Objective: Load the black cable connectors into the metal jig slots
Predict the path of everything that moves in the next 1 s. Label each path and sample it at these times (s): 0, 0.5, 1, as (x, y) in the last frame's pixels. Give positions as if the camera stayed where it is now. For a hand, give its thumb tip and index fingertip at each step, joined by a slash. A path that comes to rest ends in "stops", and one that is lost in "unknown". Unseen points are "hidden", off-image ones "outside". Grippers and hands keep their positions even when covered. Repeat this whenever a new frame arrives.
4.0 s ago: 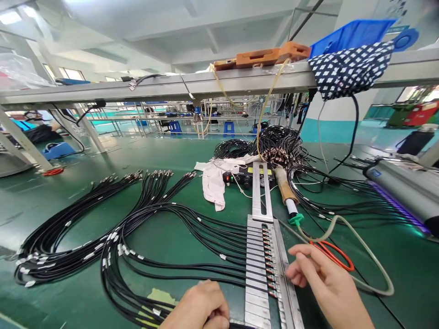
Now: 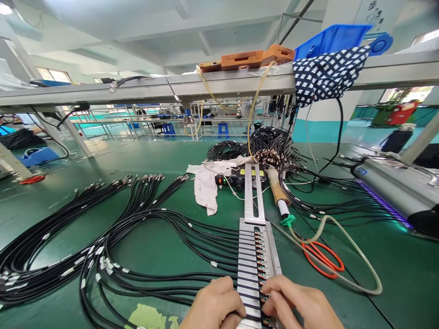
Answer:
black cable with metal connector: (251, 306) (248, 311) (243, 317)
left hand: (229, 314)/(242, 320) (246, 310)/(239, 321) outside

